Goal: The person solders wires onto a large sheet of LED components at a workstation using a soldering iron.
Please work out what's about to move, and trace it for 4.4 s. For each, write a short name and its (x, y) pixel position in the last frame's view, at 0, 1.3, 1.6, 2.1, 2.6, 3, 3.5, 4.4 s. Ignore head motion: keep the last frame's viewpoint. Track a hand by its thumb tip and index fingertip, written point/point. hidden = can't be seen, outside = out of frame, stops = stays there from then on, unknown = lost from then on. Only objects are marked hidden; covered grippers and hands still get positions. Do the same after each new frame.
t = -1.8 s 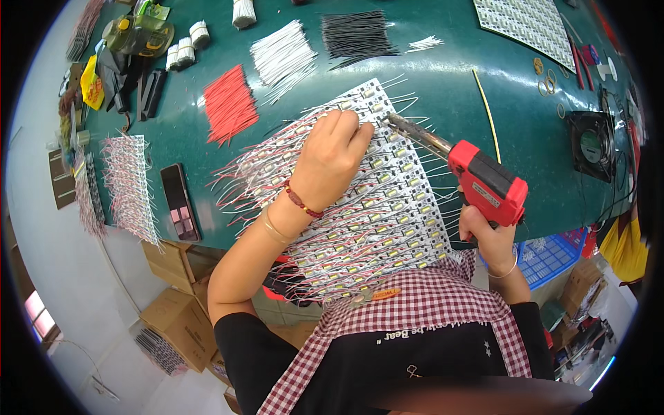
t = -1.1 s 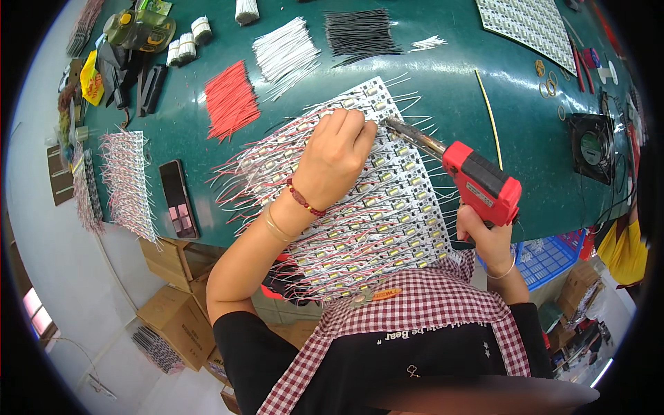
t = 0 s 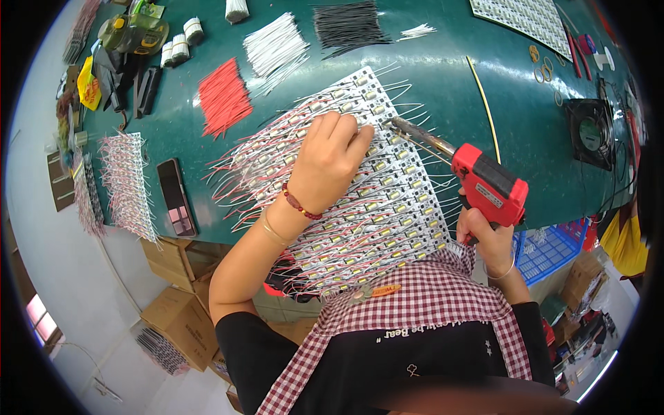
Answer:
red soldering gun: (482, 182) (491, 188) (493, 196) (484, 205) (477, 209) (477, 209) (494, 208) (483, 222)
left hand: (354, 143)/(371, 128) (352, 138)/(368, 128) (356, 149)/(374, 136) (360, 154)/(378, 143) (359, 152)/(377, 141) (359, 153)/(377, 142) (359, 153)/(376, 143) (368, 169)/(385, 156)
right hand: (468, 210)/(463, 189) (470, 217)/(468, 190) (475, 226)/(470, 198) (465, 231)/(462, 215) (455, 237)/(454, 231) (453, 240)/(454, 224) (467, 234)/(467, 205) (464, 249)/(459, 248)

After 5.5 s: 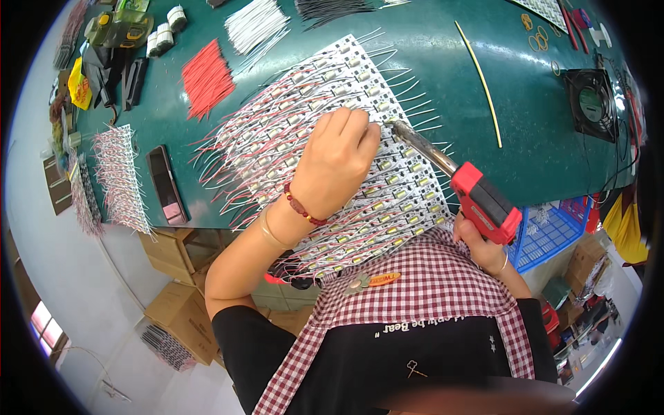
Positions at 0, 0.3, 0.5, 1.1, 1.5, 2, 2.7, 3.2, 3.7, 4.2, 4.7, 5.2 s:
red soldering gun: (479, 198) (481, 198) (493, 199) (496, 207) (482, 210) (477, 211) (481, 213) (475, 210) (489, 215) (484, 220) (479, 219) (474, 221)
left hand: (363, 144)/(376, 130) (364, 144)/(377, 129) (364, 143)/(375, 131) (343, 160)/(363, 144) (360, 157)/(382, 144) (365, 157)/(381, 142) (350, 157)/(367, 145) (361, 154)/(378, 143) (343, 159)/(362, 146) (366, 168)/(387, 155) stops
right hand: (459, 223)/(457, 212) (455, 225)/(455, 206) (470, 226)/(468, 192) (477, 232)/(473, 197) (460, 236)/(458, 225) (452, 237)/(454, 222) (458, 239)/(460, 208) (450, 236)/(450, 219) (465, 240)/(464, 202) (464, 243)/(460, 222) (454, 243)/(453, 230) (449, 243)/(450, 230)

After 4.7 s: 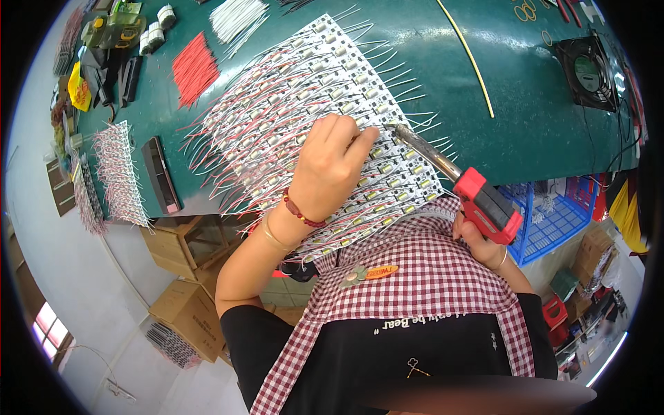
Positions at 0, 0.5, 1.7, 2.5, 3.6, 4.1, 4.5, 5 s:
red soldering gun: (481, 202) (476, 204) (484, 211) (481, 212) (485, 219) stops
left hand: (356, 145)/(374, 131) (356, 145)/(375, 131) (361, 155)/(378, 141) (365, 154)/(377, 140) (370, 170)/(383, 153) (368, 166)/(383, 153) (373, 170)/(381, 153) (365, 163)/(375, 149)
right hand: (456, 229)/(454, 215) (451, 229)/(451, 215) (461, 236)/(460, 206) (457, 235)/(458, 232) (458, 243)/(457, 233) (456, 245)/(456, 236) (458, 245)/(458, 232) (455, 245)/(455, 230)

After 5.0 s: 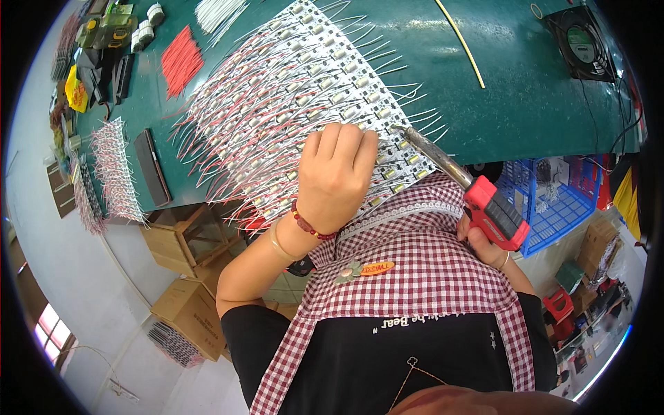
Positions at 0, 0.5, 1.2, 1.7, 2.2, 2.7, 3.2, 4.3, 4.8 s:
red soldering gun: (491, 210) (486, 209) (493, 213) (493, 220) (488, 217) (482, 215) (493, 219) (488, 223) (494, 227)
left hand: (361, 149)/(372, 133) (363, 154)/(378, 136) (368, 155)/(372, 140) (376, 170)/(383, 150) (367, 164)/(385, 145) (370, 159)/(382, 145) (369, 163)/(383, 149) (375, 168)/(380, 151) (359, 176)/(375, 165)
right hand: (459, 236)/(459, 220) (459, 235)/(460, 225) (462, 238)/(462, 230) (465, 242)/(465, 235) (461, 241)/(462, 231) (458, 241)/(459, 233) (464, 239)/(466, 230) (461, 242)/(464, 239) (467, 246)/(466, 241)

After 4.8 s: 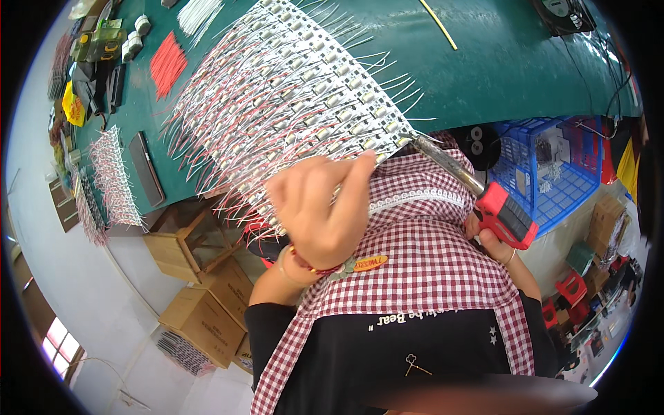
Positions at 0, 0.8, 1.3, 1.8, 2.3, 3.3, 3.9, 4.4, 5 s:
red soldering gun: (501, 213) (489, 212) (488, 213) (507, 203) (546, 115) (524, 21) (548, 23) (546, 21) hidden
small bunch of red wires: hidden hidden hidden hidden hidden hidden (158, 66) (124, 49) (185, 29)
left hand: (354, 165)/(368, 152) (373, 156)/(386, 144) (371, 155)/(384, 142) (370, 154)/(383, 143) (239, 127)/(234, 125) (178, 71)/(171, 69) (167, 71)/(162, 69) (133, 50)/(141, 48) (187, 34)/(193, 21)
right hand: (474, 235)/(473, 230) (464, 230)/(472, 224) (466, 232)/(472, 225) (484, 228)/(476, 207) (543, 140)/(515, 114) (526, 48)/(488, 29) (542, 49)/(501, 23) (542, 49)/(502, 25) unknown

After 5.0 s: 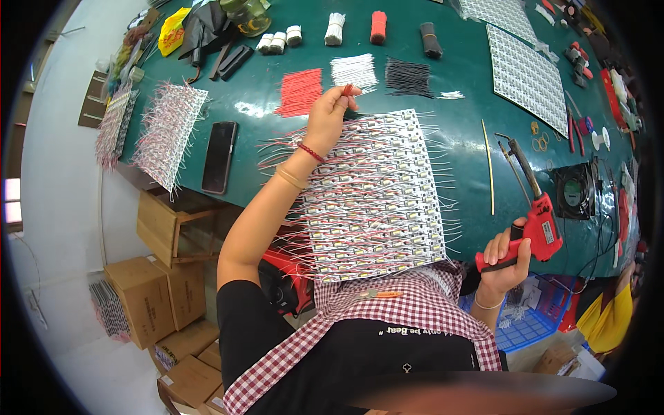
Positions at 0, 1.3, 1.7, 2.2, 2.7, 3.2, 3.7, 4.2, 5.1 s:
red soldering gun: hidden (545, 206) (532, 203) (495, 173) (481, 182) (485, 199) (487, 202) (506, 201) (491, 167)
small bunch of red wires: (348, 91) (344, 110) (417, 163) (441, 205) (446, 215) (449, 220) (449, 219) (429, 180) (398, 126)
left hand: (348, 97)/(356, 90) (329, 107)/(329, 112) (421, 169)/(424, 166) (441, 208)/(440, 211) (440, 219)/(442, 220) (442, 224)/(441, 221) (441, 222)/(446, 218) (412, 178)/(423, 175) (388, 128)/(396, 123)

